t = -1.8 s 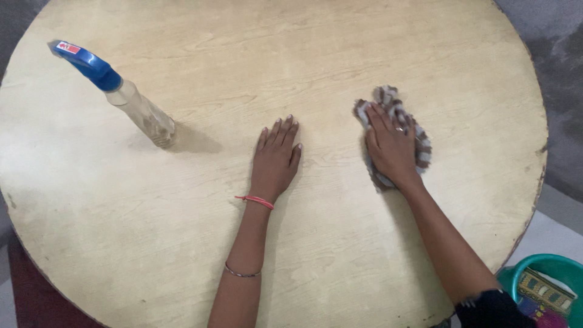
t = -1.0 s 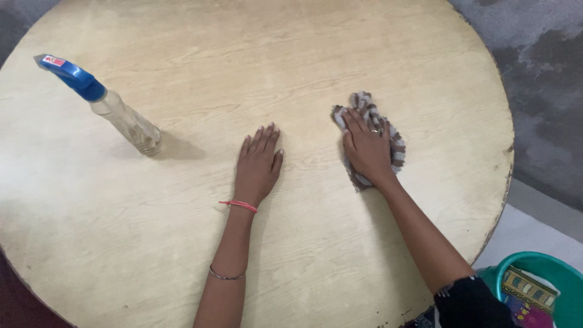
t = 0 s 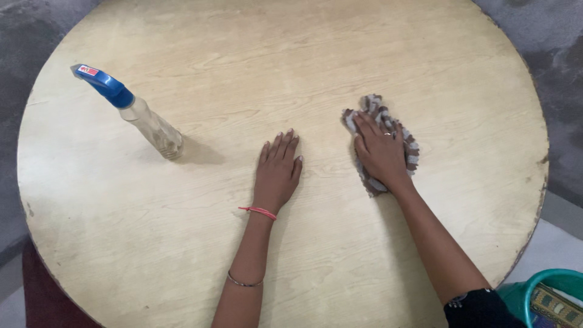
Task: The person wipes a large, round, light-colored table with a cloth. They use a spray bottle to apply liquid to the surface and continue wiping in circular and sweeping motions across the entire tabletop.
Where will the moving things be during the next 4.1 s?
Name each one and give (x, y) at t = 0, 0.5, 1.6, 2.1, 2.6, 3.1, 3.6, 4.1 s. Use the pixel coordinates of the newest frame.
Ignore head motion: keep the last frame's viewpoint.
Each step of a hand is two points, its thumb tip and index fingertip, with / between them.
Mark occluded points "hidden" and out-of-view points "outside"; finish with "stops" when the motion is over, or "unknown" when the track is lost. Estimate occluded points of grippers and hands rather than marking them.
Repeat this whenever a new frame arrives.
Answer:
brown and grey striped cloth: (382, 144) (362, 164) (425, 147) (423, 170) (465, 138) (433, 159) (480, 144) (461, 194)
left hand: (300, 157)/(294, 136) (301, 155)/(295, 133) (382, 131)/(368, 104) (376, 130)/(370, 106) (376, 130)/(372, 108) (377, 129)/(374, 106) (382, 128)/(377, 105) (407, 140)/(409, 113)
right hand: (357, 137)/(356, 115) (336, 158)/(330, 135) (399, 140)/(401, 118) (395, 159)/(397, 135) (443, 127)/(445, 105) (406, 153)/(405, 128) (454, 130)/(461, 108) (429, 183)/(428, 154)

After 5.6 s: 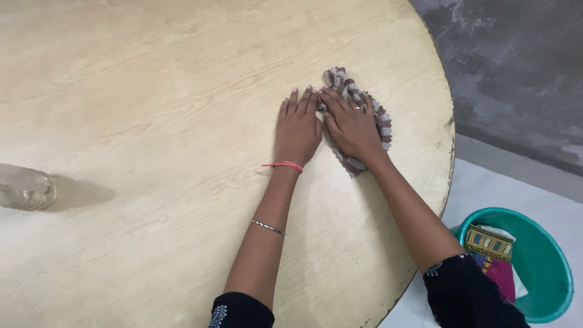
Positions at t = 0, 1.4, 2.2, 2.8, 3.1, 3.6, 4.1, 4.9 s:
brown and grey striped cloth: (355, 121) (386, 137) (378, 114) (380, 156) (368, 128) (401, 141) (362, 108) (376, 148)
right hand: (328, 115)/(324, 92) (358, 127)/(364, 105) (355, 106)/(356, 83) (346, 151)/(351, 124) (340, 124)/(340, 100) (371, 131)/(378, 108) (338, 102)/(336, 78) (346, 142)/(347, 116)

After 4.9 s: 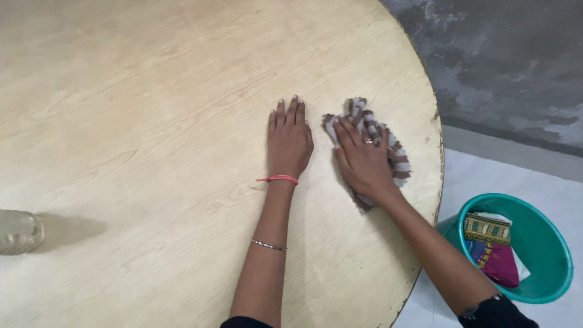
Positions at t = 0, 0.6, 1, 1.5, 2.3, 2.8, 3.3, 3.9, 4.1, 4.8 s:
brown and grey striped cloth: (368, 153) (411, 128) (380, 165) (386, 100) (313, 119) (335, 70) (344, 121) (332, 57) (359, 75) (320, 69)
left hand: (306, 123)/(300, 101) (307, 123)/(302, 102) (306, 123)/(302, 101) (307, 125)/(302, 102) (282, 84)/(257, 67) (257, 88)/(243, 72) (261, 84)/(244, 70) (253, 86)/(240, 68) (255, 87)/(241, 69) (263, 88)/(250, 66)
right hand: (338, 149)/(337, 122) (384, 115)/(393, 94) (346, 158)/(352, 129) (361, 94)/(362, 72) (283, 121)/(278, 100) (313, 64)/(312, 44) (317, 118)/(316, 91) (310, 50)/(310, 30) (335, 65)/(340, 46) (298, 64)/(294, 43)

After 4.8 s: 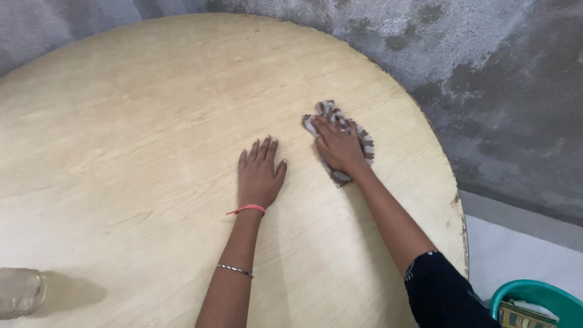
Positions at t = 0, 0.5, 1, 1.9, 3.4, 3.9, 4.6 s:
brown and grey striped cloth: (340, 143) (425, 181) (291, 243) (291, 227) (213, 287) (265, 296) (259, 263)
left hand: (285, 161)/(273, 139) (286, 163)/(274, 142) (242, 216)/(234, 188) (170, 270)/(149, 249) (159, 274)/(137, 254) stops
right hand: (319, 138)/(315, 118) (398, 168)/(406, 149) (261, 251)/(254, 220) (258, 228)/(260, 197) (182, 300)/(167, 273) (235, 307)/(226, 271) (233, 270)/(222, 240)

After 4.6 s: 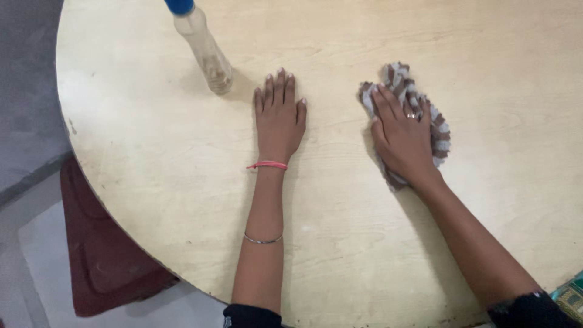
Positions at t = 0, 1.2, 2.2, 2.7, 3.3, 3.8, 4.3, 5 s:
brown and grey striped cloth: (405, 125) (366, 131) (400, 120) (373, 123) (460, 170) (422, 133) (471, 181) (393, 168)
left hand: (302, 100)/(289, 74) (297, 89)/(282, 68) (311, 94)/(286, 74) (330, 109)/(312, 74) (343, 122)/(329, 92) (345, 125)/(333, 95) (344, 127)/(332, 98) (337, 126)/(330, 98)
right hand: (377, 122)/(377, 91) (335, 131)/(332, 98) (367, 110)/(373, 81) (343, 123)/(339, 93) (425, 155)/(440, 124) (392, 128)/(393, 97) (433, 172)/(443, 138) (358, 168)/(357, 134)

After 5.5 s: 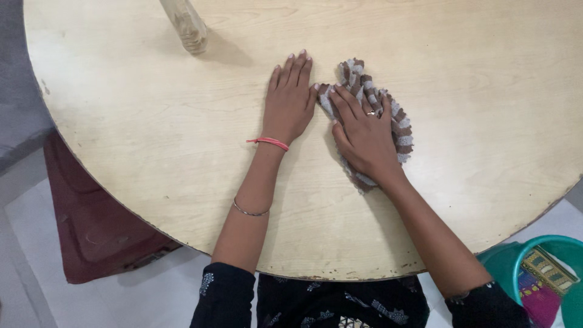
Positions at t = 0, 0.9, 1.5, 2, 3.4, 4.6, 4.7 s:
brown and grey striped cloth: (367, 124) (364, 118) (435, 112) (371, 150) (409, 103) (336, 76) (309, 78)
left hand: (316, 86)/(308, 59) (313, 84)/(305, 56) (315, 83)/(308, 55) (313, 84)/(305, 57) (313, 85)/(306, 57) (201, 12)/(137, 4) outside
right hand: (336, 125)/(333, 92) (335, 120)/(331, 88) (407, 109)/(412, 78) (344, 158)/(336, 127) (381, 101)/(381, 70) (304, 78)/(306, 44) (281, 80)/(276, 47)

